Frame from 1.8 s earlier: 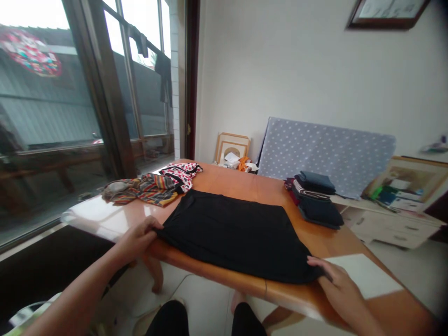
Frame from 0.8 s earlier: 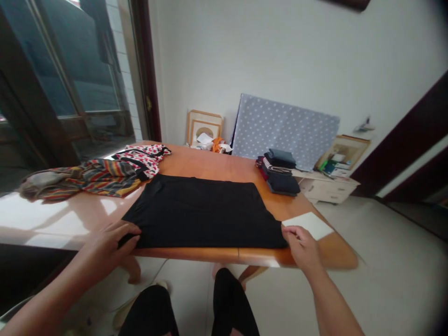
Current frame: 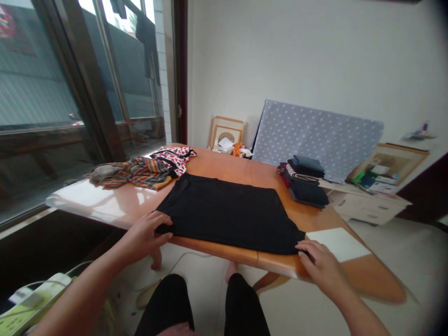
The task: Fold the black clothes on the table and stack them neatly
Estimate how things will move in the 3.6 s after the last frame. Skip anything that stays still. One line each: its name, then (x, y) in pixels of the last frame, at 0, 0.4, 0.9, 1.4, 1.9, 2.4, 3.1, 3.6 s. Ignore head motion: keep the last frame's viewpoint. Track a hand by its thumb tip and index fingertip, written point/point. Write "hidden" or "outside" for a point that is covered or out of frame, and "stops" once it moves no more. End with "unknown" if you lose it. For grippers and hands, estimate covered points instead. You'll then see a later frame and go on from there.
black garment: (227, 215) (227, 211) (226, 209) (227, 205) (231, 209) (229, 201) (230, 196) (230, 195)
left hand: (170, 234)/(172, 227) (176, 236)/(173, 225) (216, 244)/(214, 228) (239, 229)/(243, 225) (160, 230)/(170, 221) (165, 197)/(168, 195) (185, 170)/(183, 172) (189, 170)/(185, 174)
right hand: (303, 255)/(296, 249) (304, 241)/(300, 236) (299, 233)/(296, 230) (299, 232)/(296, 229) (297, 237)/(296, 231) (299, 222)/(295, 221) (279, 192)/(278, 194) (275, 187)/(276, 194)

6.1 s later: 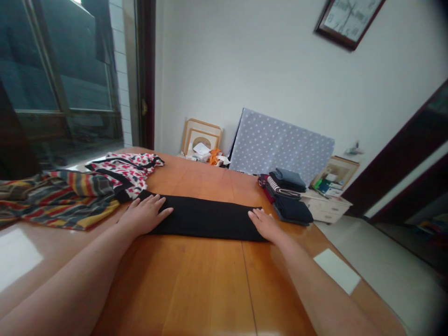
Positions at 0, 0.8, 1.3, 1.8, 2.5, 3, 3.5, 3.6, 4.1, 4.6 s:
black garment: (206, 217) (206, 217) (206, 217) (206, 217) (206, 217) (206, 217) (207, 219) (208, 219) (197, 219) (193, 219)
left hand: (171, 210)/(169, 203) (105, 176)/(129, 177) (156, 196)/(155, 196) unknown
right hand: (250, 214)/(254, 210) (251, 220)/(254, 213) (251, 221)/(253, 215) (250, 220)/(253, 213) (257, 210)/(259, 208) (261, 221)/(267, 219) (261, 219)/(264, 219) (262, 217)/(264, 218) (241, 207)/(247, 209) (222, 213)/(229, 216)

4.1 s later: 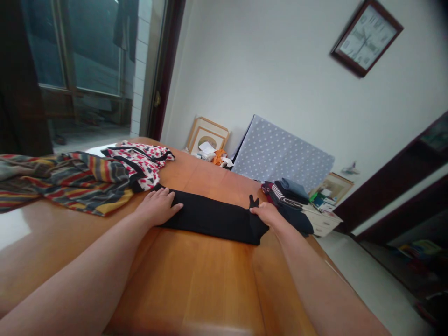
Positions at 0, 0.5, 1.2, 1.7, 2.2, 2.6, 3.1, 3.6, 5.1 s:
black garment: (210, 217) (205, 217) (204, 216) (205, 216) (206, 216) (206, 215) (201, 216) (194, 215) (188, 212)
right hand: (250, 211)/(256, 214) (231, 214)/(238, 218) (227, 215)/(226, 208) (244, 209)/(241, 209) (245, 222)/(249, 225) (247, 218)/(250, 221) (236, 206)/(240, 209) (211, 208)/(214, 211) (195, 211)/(198, 201)

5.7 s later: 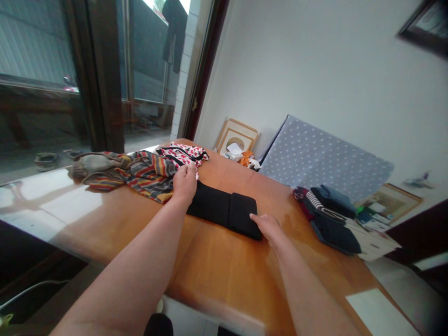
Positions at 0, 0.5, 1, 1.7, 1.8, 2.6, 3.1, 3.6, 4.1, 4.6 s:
black garment: (223, 209) (237, 213) (227, 211) (224, 210) (225, 209) (237, 211) (241, 215) (239, 214) (239, 214) (254, 220)
right hand: (252, 216)/(257, 225) (267, 213)/(273, 217) (242, 199)/(247, 189) (243, 196)/(242, 199) (245, 198)/(243, 201) (261, 208)/(259, 207) (272, 214)/(268, 214) (255, 217)/(256, 220) (261, 216)/(262, 218) (307, 234)/(304, 237)

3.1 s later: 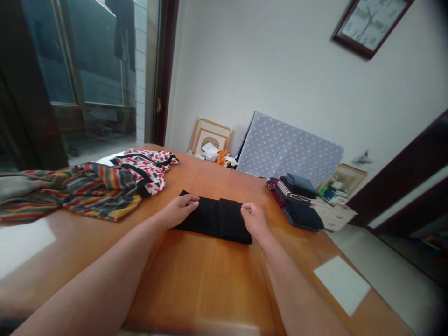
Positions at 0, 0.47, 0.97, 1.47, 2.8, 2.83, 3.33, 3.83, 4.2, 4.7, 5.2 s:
black garment: (211, 217) (210, 217) (210, 218) (226, 220) (220, 219) stops
right hand: (243, 211)/(240, 211) (228, 216)/(228, 219) (232, 215)/(234, 217) (277, 223)/(275, 227) (253, 223)/(258, 221) (254, 223)/(258, 222) (264, 212)/(265, 216) unknown

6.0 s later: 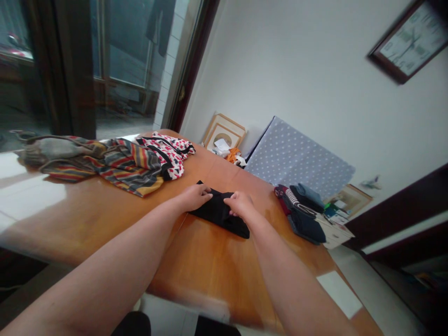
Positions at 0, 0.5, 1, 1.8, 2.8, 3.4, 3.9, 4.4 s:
black garment: (217, 211) (217, 207) (224, 211) (230, 209) (232, 211) (230, 210) (234, 211) (241, 213)
left hand: (213, 196)/(211, 194) (209, 195)/(211, 193) (212, 197)/(212, 194) (237, 195)/(231, 194) (222, 212)/(223, 210) unknown
right hand: (227, 201)/(230, 206) (227, 207)/(225, 200) (249, 218)/(245, 216) (246, 224)/(241, 213) (251, 218)/(247, 212) (244, 226)/(239, 220) (253, 217)/(247, 211) (265, 213)/(258, 209)

